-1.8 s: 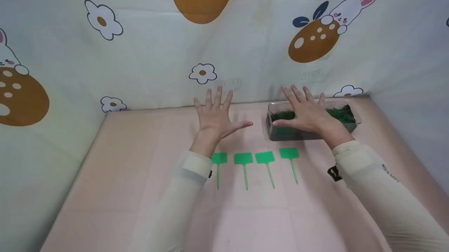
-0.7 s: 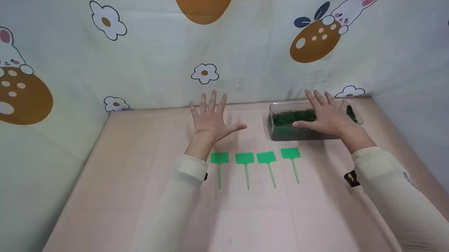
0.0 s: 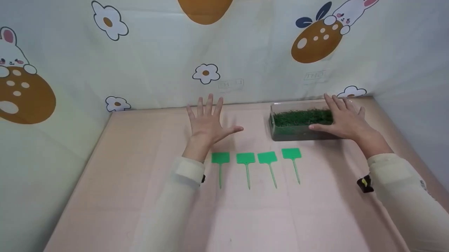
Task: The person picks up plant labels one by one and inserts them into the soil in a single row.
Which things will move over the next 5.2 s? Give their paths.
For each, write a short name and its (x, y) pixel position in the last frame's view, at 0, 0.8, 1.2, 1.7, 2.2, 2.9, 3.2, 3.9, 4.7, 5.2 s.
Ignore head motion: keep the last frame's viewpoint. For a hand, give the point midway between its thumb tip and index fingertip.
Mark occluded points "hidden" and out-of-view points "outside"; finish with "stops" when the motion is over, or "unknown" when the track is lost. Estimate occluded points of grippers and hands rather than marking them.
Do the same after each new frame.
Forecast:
clear planter box with green grass: (314, 122) (314, 122) (314, 122) (314, 122) (313, 121) (312, 121) (307, 122) (289, 123) (270, 124) (265, 125)
right hand: (315, 112) (328, 115) (332, 114) (335, 113) (336, 112) (335, 111) (331, 112) (317, 114) (304, 118) (300, 120)

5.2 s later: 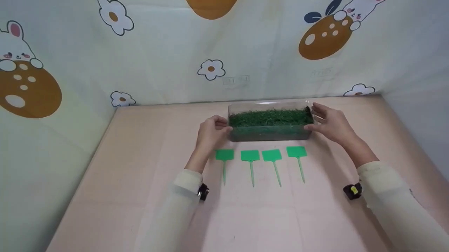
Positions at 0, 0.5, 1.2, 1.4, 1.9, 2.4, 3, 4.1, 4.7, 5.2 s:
left hand: (227, 127) (226, 128) (226, 129) (225, 129) (223, 133) (228, 137) (242, 141) (286, 153) (297, 157) (295, 161)

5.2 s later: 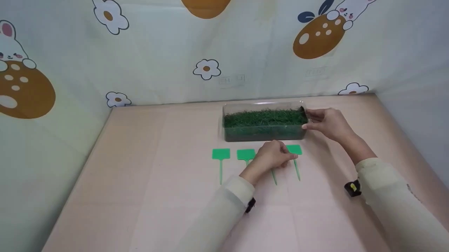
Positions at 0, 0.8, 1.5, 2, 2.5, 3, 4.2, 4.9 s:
green T-shaped plant label: (294, 152) (294, 152) (298, 153) (300, 154) (301, 154) (298, 145) (290, 121) (290, 104)
left hand: (291, 159) (292, 164) (289, 163) (289, 165) (291, 161) (290, 154) (283, 131) (287, 113)

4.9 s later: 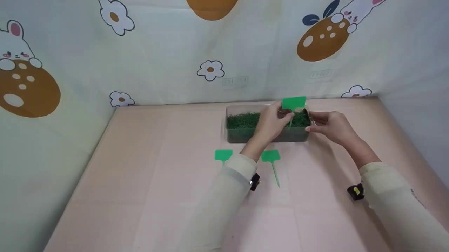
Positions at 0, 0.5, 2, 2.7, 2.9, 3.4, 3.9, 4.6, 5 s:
left hand: (291, 115) (295, 112) (295, 117) (294, 117) (294, 116) (293, 114) (289, 113) (282, 109) (276, 106)

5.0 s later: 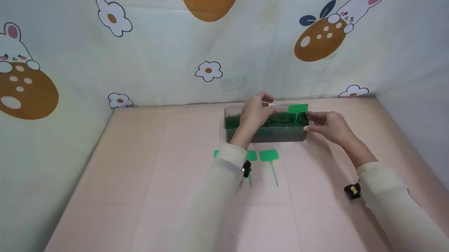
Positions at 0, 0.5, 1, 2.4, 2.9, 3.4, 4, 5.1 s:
green T-shaped plant label: (270, 158) (270, 158) (270, 158) (270, 158) (270, 158) (274, 158) (277, 160) (282, 148)
left hand: (275, 106) (267, 105) (262, 112) (269, 156) (269, 167) (270, 166) (267, 168) (274, 158)

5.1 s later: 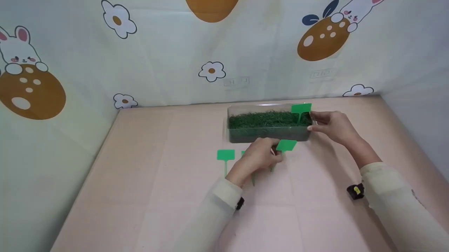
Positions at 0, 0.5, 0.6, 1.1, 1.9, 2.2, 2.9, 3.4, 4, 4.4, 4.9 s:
green T-shaped plant label: (285, 148) (284, 132) (284, 130) (281, 117) (280, 105) (280, 104) (280, 106) (280, 108) stops
left hand: (277, 158) (278, 142) (278, 139) (277, 127) (278, 113) (278, 111) (279, 110) (277, 109) (277, 115) stops

